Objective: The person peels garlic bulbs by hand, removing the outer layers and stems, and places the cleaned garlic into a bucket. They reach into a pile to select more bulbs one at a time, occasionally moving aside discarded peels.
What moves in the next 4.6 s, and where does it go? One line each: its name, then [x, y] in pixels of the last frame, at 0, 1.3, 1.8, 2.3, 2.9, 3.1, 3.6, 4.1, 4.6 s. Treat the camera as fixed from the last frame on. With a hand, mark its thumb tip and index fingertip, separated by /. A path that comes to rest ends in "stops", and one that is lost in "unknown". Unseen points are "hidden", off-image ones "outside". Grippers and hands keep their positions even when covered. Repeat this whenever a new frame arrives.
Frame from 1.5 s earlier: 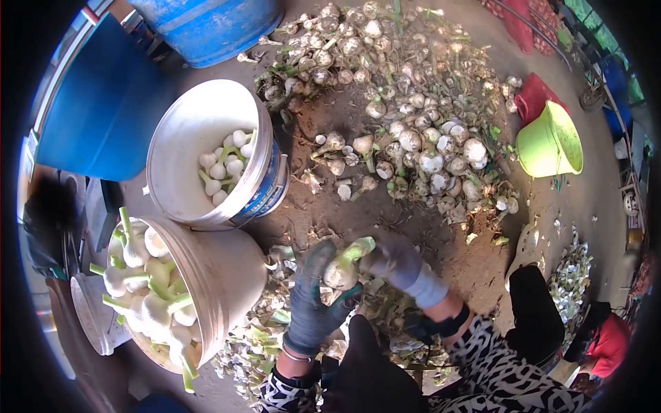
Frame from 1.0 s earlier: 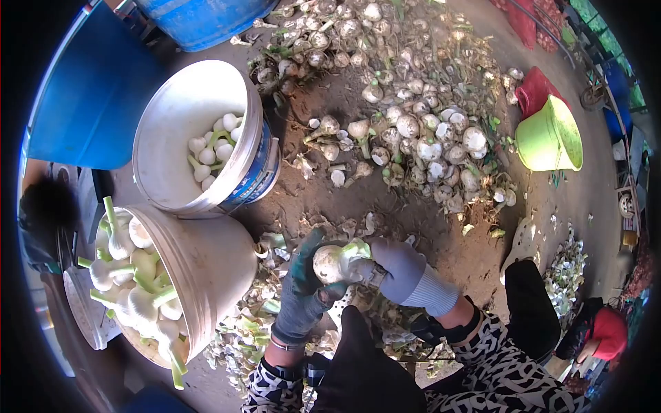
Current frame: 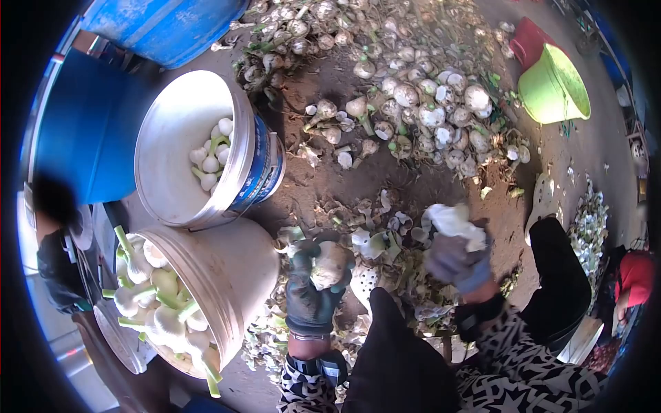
garlic bulb: [328, 265] [349, 265] [346, 228] [282, 294] hidden hidden hidden hidden hidden
garlic bulb: hidden hidden hidden hidden [372, 219] [369, 242] [349, 264] [335, 273] [310, 278]
left hand: [304, 258]/[328, 242] [313, 250]/[325, 243] [314, 229]/[323, 217] [276, 284]/[268, 268] [371, 286]/[318, 239] [385, 260]/[353, 222] [363, 260]/[351, 237] [308, 256]/[330, 251] [278, 254]/[302, 232]
right hand: [447, 233]/[427, 247] [466, 248]/[439, 247] [384, 270]/[392, 224] [424, 220]/[419, 208] [387, 197]/[382, 195] [381, 222]/[376, 215] [382, 267]/[372, 267] [407, 238]/[394, 248] [402, 292]/[407, 275]

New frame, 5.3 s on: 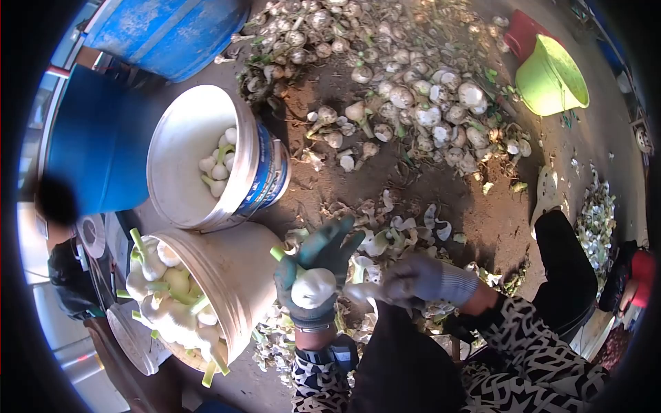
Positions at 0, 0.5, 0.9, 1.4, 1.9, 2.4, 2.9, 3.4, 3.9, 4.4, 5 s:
white bucket full of peeled garlic: [205, 292] [205, 292] [205, 292] [205, 292] [205, 292] [205, 292] [191, 295] [177, 284] [128, 261] [122, 255] [122, 255]
stained white bucket with wire handle: [134, 339] [134, 339] [134, 339] [134, 339] [134, 339] [134, 339] [134, 339] [134, 339] [134, 339] [144, 340] [215, 337]
garlic bulb: [313, 287] [304, 256] [309, 243] [315, 240] [324, 251] [168, 351] [192, 340] [192, 340] hidden hidden hidden
left hand: [282, 261]/[324, 236] [295, 250]/[316, 215] [294, 244]/[314, 217] [302, 241]/[320, 226] [341, 261]/[326, 245] [152, 374]/[139, 356] [223, 371]/[210, 356] [171, 346]/[176, 329] [124, 296]/[123, 288] [156, 346]/[143, 345] [269, 376]/[253, 375]
right hand: [386, 292]/[389, 299] [338, 272]/[336, 259] [330, 255]/[338, 257] [340, 252]/[333, 234] [382, 216]/[376, 210] [393, 265]/[387, 259] [274, 309]/[251, 274] [246, 295]/[220, 263] [174, 274]/[167, 238] [418, 249]/[408, 228] unknown

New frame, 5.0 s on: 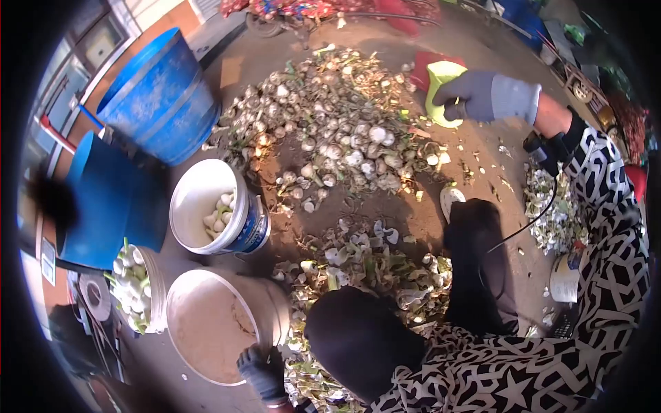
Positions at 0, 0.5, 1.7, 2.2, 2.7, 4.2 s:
stained white bucket with wire handle: [225, 324] [241, 292] [260, 268] stops
garlic bulb: hidden hidden [395, 187] [397, 192] [390, 200] [273, 193]
left hand: [270, 351]/[257, 350] [265, 328]/[247, 310] [406, 194]/[388, 182] [399, 194]/[395, 193] [398, 204]/[387, 192] [281, 194]/[284, 189]
right hand: [451, 119]/[440, 108] [419, 193]/[412, 178] [409, 191]/[403, 180] [411, 186]/[407, 189] [402, 191]/[396, 199] [422, 229]/[412, 218]

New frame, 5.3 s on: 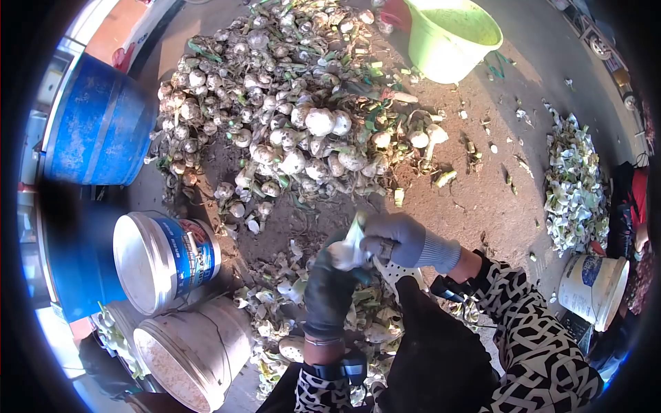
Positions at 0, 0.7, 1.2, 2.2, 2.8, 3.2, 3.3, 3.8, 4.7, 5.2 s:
garlic bulb: [345, 254] [335, 276] [317, 281] [306, 284] [127, 285] hidden hidden hidden hidden hidden
garlic bulb: [351, 160] [351, 160] [351, 160] [351, 160] [351, 160] [341, 207] [338, 228] [335, 265] [315, 285] [287, 273]
left hand: [348, 260]/[340, 237] [340, 264]/[335, 257] [284, 269]/[301, 244] [286, 265]/[301, 242] [174, 290]/[193, 262] [359, 239]/[312, 212] [364, 243]/[313, 215] [346, 271]/[348, 257] [280, 275]/[299, 263] [300, 269]/[288, 259]
right hand: [364, 246]/[368, 247] [368, 246]/[360, 254] [380, 292]/[374, 273] [339, 283]/[326, 279] [363, 161]/[376, 151] [346, 175]/[346, 183] [347, 202]/[347, 210] [355, 250]/[348, 245] [414, 249]/[403, 245] [331, 284]/[326, 267]

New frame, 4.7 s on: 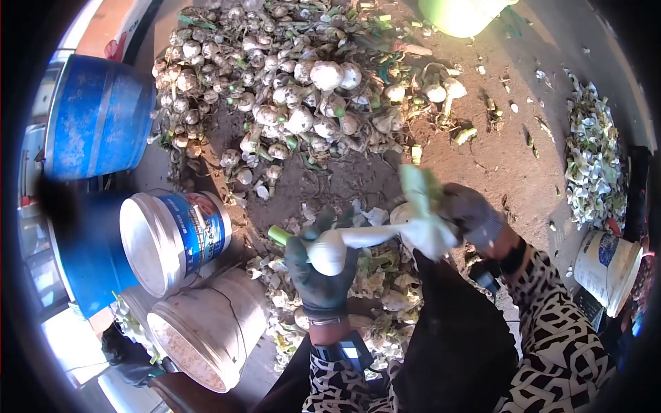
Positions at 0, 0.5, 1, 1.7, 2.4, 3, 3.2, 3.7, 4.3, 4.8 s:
garlic bulb: [327, 254] [296, 243] [266, 275] hidden hidden hidden hidden hidden hidden hidden
garlic bulb: hidden hidden hidden [349, 208] [338, 239] [299, 262] [292, 249] [185, 284] hidden hidden
garlic bulb: hidden hidden hidden hidden hidden hidden hidden hidden [336, 209] [347, 229]
left hand: [287, 246]/[308, 231] [310, 237]/[297, 226] [275, 282]/[259, 269] [372, 223]/[333, 195] [339, 235]/[325, 217] [270, 256]/[283, 232] [274, 248]/[281, 225] [170, 292]/[178, 266] [342, 217]/[342, 204] [361, 238]/[321, 209]
right hand: [437, 212]/[424, 207] [344, 253]/[339, 233] [398, 192]/[396, 170] [360, 199]/[355, 189] [360, 238]/[354, 240] [406, 248]/[394, 257] [444, 295]/[421, 303] [382, 182]/[381, 167] [354, 215]/[343, 191] [363, 218]/[360, 213]

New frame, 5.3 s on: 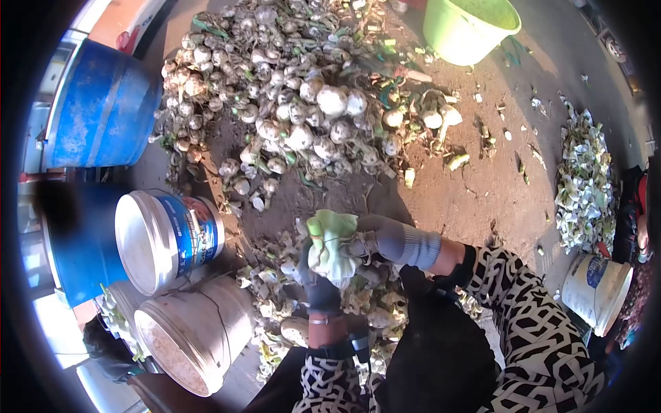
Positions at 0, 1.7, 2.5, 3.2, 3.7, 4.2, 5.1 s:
garlic bulb: [327, 258] [350, 247] [289, 279] [322, 253] [317, 270] hidden hidden
garlic bulb: hidden hidden hidden hidden hidden [353, 188] [349, 245]
left hand: [329, 249]/[318, 235] [324, 246]/[342, 225] [257, 277]/[277, 249] [274, 274]/[259, 260] [326, 283]/[324, 273] [229, 313]/[215, 292] [378, 255]/[337, 233]
right hand: [349, 254]/[335, 251] [386, 242]/[365, 235] [359, 242]/[354, 239] [327, 275]/[316, 235] [365, 243]/[365, 228] [380, 190]/[381, 182] [364, 233]/[360, 225]

